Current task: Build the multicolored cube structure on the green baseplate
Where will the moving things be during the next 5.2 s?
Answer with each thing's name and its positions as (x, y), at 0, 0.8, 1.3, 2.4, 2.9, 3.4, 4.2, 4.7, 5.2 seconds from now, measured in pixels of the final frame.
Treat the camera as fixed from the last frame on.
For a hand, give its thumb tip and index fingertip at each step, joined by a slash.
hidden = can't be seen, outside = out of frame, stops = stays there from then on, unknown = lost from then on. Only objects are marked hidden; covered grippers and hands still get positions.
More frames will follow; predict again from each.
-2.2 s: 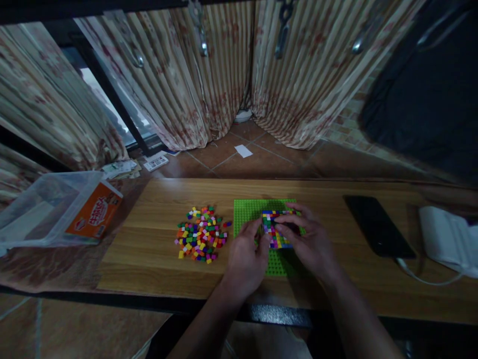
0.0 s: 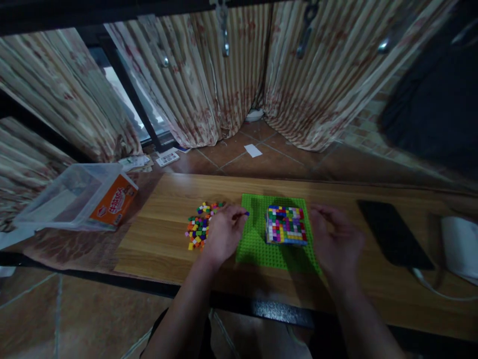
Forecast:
purple brick: (246, 213) (271, 218) hidden hidden hidden (272, 228) hidden hidden hidden
left hand: (246, 217)/(251, 218) (276, 219)/(276, 221) (269, 222)/(272, 223) (268, 223)/(271, 223) (269, 221)/(270, 217) (277, 226)/(276, 214) (272, 224)/(273, 220) stops
right hand: (310, 212)/(307, 210) (301, 219)/(294, 215) (290, 221)/(287, 218) (284, 219)/(289, 213) (285, 222)/(282, 217) (277, 228)/(270, 225) (290, 220)/(290, 219) (288, 218)/(294, 216) (291, 217)/(294, 213)

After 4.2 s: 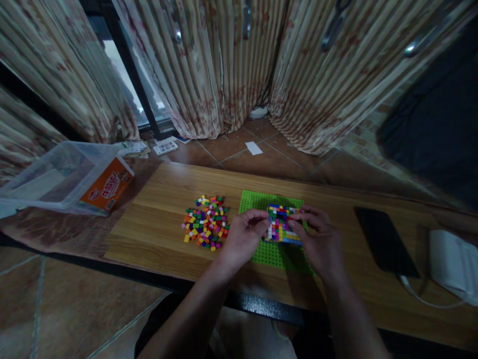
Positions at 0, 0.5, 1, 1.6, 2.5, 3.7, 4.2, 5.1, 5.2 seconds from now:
red brick: hidden hidden hidden hidden hidden (301, 214) (290, 216) (300, 212) (302, 211)
left hand: (271, 222)/(273, 218) (271, 223)/(273, 221) (271, 223)/(273, 220) (271, 223)/(272, 220) (211, 189)/(209, 189) (233, 201)/(232, 198) (244, 205)/(242, 202) stops
right hand: (290, 220)/(289, 219) (288, 218)/(293, 216) (291, 216)/(294, 213) (289, 216)/(293, 214) (228, 256)/(222, 255) (301, 220)/(299, 216) (294, 220)/(291, 218) (302, 213)/(306, 208) (296, 212)/(300, 208)

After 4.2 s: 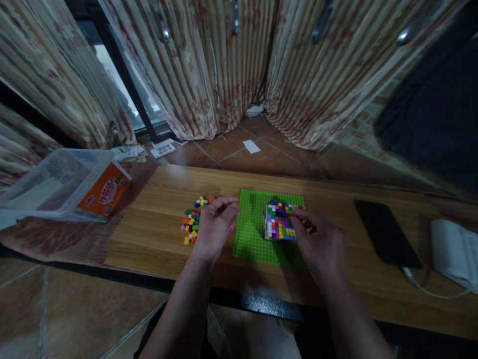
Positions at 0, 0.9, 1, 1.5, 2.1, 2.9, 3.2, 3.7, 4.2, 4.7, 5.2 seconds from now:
red brick: (290, 213) (300, 208) (301, 208) hidden hidden hidden hidden hidden hidden hidden hidden
pink brick: (229, 230) (229, 230) (229, 230) (229, 230) (229, 230) (229, 230) (231, 229) (227, 228) (270, 216) (298, 217) (297, 218)
left hand: (242, 205)/(240, 202) (240, 206)/(241, 203) (240, 206)/(241, 203) (239, 207)/(240, 204) (240, 208)/(240, 205) (224, 199)/(221, 197) (222, 200)/(220, 197) (220, 200)/(218, 198) (227, 202)/(224, 200) (234, 203)/(231, 200) (232, 204)/(230, 201)
right hand: (293, 217)/(290, 215) (301, 210)/(305, 205) (296, 209)/(300, 204) (294, 207)/(294, 208) (293, 208)/(294, 208) (262, 233)/(254, 224) (235, 232)/(227, 224) (232, 228)/(225, 229) (273, 222)/(271, 219) (299, 219)/(296, 216) (298, 219)/(297, 214)

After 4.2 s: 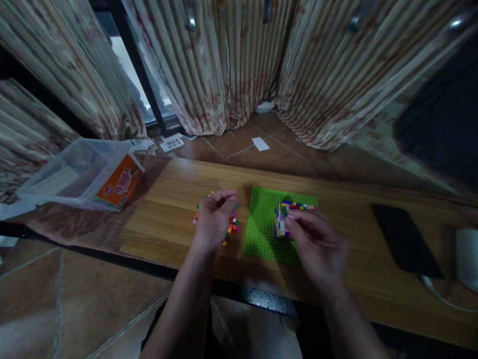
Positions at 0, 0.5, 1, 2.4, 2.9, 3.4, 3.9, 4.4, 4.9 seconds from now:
pink brick: (286, 214) (313, 217) (312, 218) hidden hidden hidden hidden hidden hidden
yellow brick: (224, 243) (224, 243) (224, 243) (224, 243) (224, 243) (229, 240) (332, 209) (316, 214) (313, 215)
left hand: (242, 198)/(238, 195) (249, 199)/(245, 196) (247, 200)/(244, 197) (232, 194)/(229, 192) (207, 189)/(206, 186) (203, 189)/(203, 187) (215, 189)/(212, 186) (224, 190)/(218, 187) (225, 191)/(219, 188)
right hand: (289, 220)/(286, 217) (314, 219)/(310, 216) (313, 219)/(311, 214) (322, 209)/(321, 206) (223, 249)/(226, 242) (230, 243)/(228, 241) (325, 211)/(329, 211) (319, 217)/(316, 217) (314, 217)/(312, 217)

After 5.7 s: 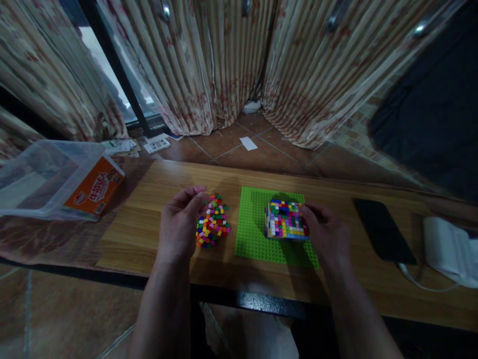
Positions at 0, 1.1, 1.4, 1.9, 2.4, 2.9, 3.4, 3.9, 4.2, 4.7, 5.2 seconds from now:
left hand: (211, 194)/(206, 190) (205, 194)/(202, 192) (201, 195)/(199, 191) (194, 195)/(193, 192) (194, 195)/(194, 192) (236, 217)/(231, 236) (253, 220)/(248, 234) (266, 214)/(262, 224) stops
right hand: (301, 206)/(300, 207) (267, 231)/(262, 229) (219, 250)/(213, 246) (208, 249)/(202, 246) (210, 246)/(206, 247) (242, 229)/(235, 222) (257, 228)/(248, 215) (308, 210)/(304, 202) (314, 214)/(311, 211) (306, 217)/(305, 214) (304, 216)/(304, 212)

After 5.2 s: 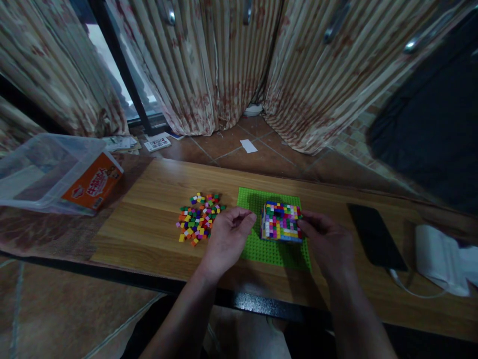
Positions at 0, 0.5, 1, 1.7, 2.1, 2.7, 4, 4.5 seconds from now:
left hand: (257, 216)/(257, 225) (257, 217)/(259, 225) (259, 221)/(263, 222) (267, 230)/(269, 219) (266, 228)/(267, 216) (265, 229)/(264, 207) (268, 241)/(269, 216) (266, 242)/(267, 215)
right hand: (298, 219)/(299, 215) (301, 210)/(297, 213) (299, 211)/(297, 213) (270, 229)/(261, 222) (268, 230)/(262, 225) (268, 232)/(258, 223) (272, 218)/(269, 215) (274, 221)/(270, 217)

